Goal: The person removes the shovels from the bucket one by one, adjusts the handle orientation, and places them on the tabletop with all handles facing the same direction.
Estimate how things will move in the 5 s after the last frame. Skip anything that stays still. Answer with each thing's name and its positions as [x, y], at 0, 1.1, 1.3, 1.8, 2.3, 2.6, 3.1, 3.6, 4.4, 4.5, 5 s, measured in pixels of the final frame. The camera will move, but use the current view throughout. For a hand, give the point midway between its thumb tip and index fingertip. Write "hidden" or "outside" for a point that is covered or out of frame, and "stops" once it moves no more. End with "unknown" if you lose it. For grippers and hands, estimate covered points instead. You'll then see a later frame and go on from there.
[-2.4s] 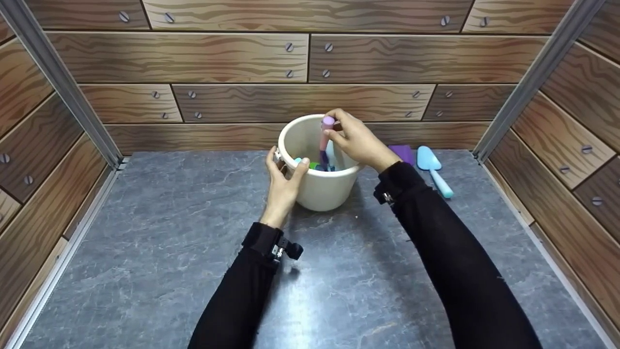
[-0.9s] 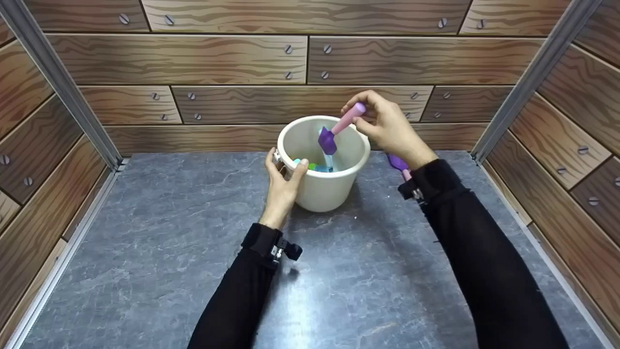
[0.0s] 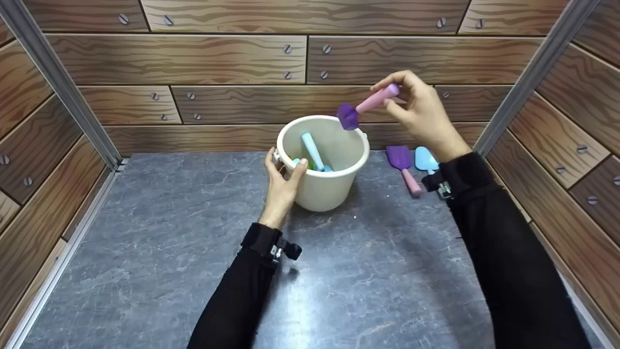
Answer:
purple shovel with pink handle: [366, 106] [401, 109] [400, 115] [395, 132] [393, 144] [392, 150] [390, 157] [388, 160] [380, 168] stops
right hand: [391, 103] [423, 108] [421, 115] [411, 133] [410, 145] [408, 151] [404, 159] [400, 161] [387, 181] [387, 182] [386, 186]

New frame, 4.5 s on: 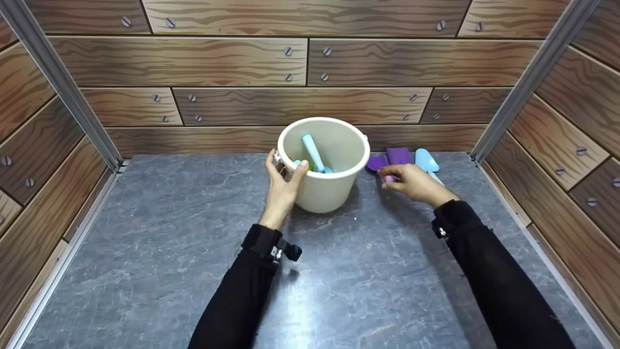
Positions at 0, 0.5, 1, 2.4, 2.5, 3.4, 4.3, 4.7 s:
right hand: [387, 184] [386, 188] [385, 196] [384, 160] [383, 156] [366, 136] [334, 150] [329, 166]

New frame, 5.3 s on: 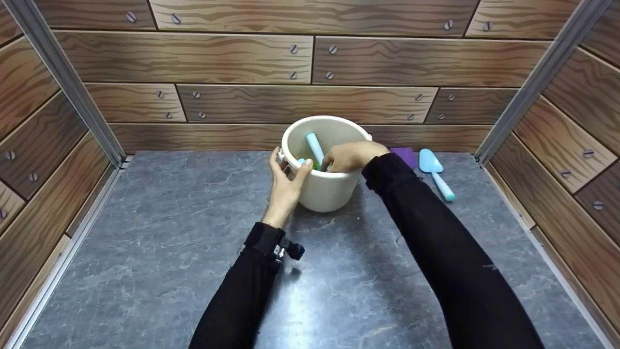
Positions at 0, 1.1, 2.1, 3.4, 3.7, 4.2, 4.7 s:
light blue shovel: hidden [303, 158] [322, 143] [351, 128] [360, 125] [376, 126] [394, 124]
right hand: [332, 182] [322, 176] [330, 146] [357, 127] [367, 124] [387, 119] [412, 119]

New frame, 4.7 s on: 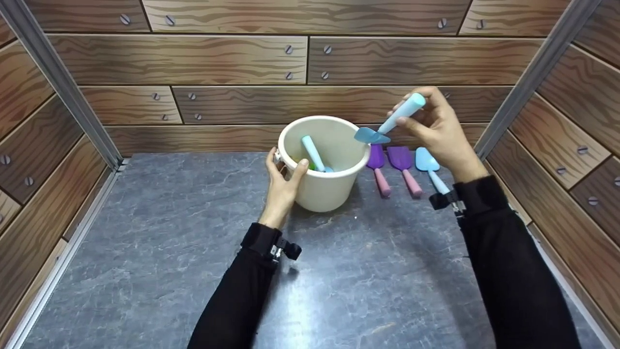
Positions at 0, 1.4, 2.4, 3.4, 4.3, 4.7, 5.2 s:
light blue shovel: [389, 123] [401, 159] [385, 180] [383, 192] [373, 200] [373, 203] [374, 205]
right hand: [407, 118] [414, 159] [395, 179] [391, 193] [382, 225] [382, 234] [377, 234]

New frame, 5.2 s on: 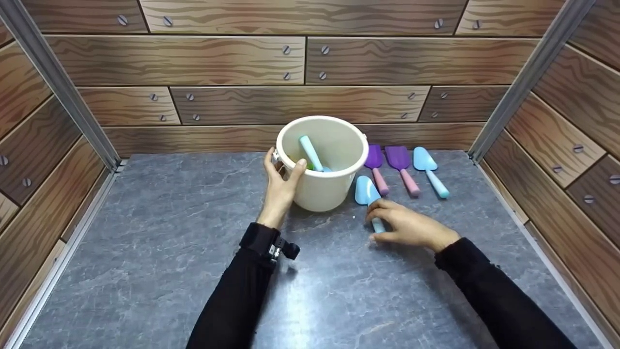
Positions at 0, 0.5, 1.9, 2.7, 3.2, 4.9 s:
light blue shovel: [371, 204] [386, 216] stops
left hand: [297, 161] [297, 161] [295, 160] [284, 157] [292, 153] unknown
right hand: [375, 233] [374, 190] [375, 152] [363, 164] stops

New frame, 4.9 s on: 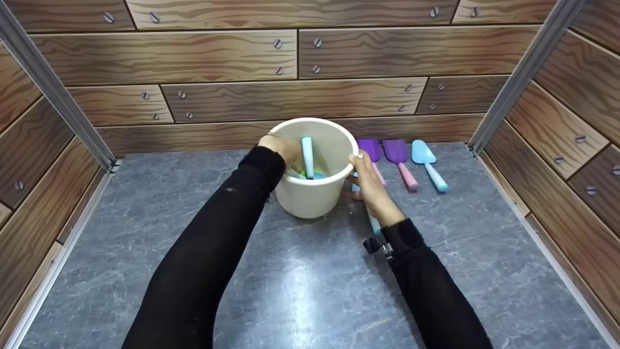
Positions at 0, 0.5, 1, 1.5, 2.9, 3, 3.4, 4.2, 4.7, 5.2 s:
green shovel with wooden handle: hidden hidden [301, 171] [303, 166] [299, 153] [298, 149] [292, 141] [278, 115] [250, 105] [223, 112]

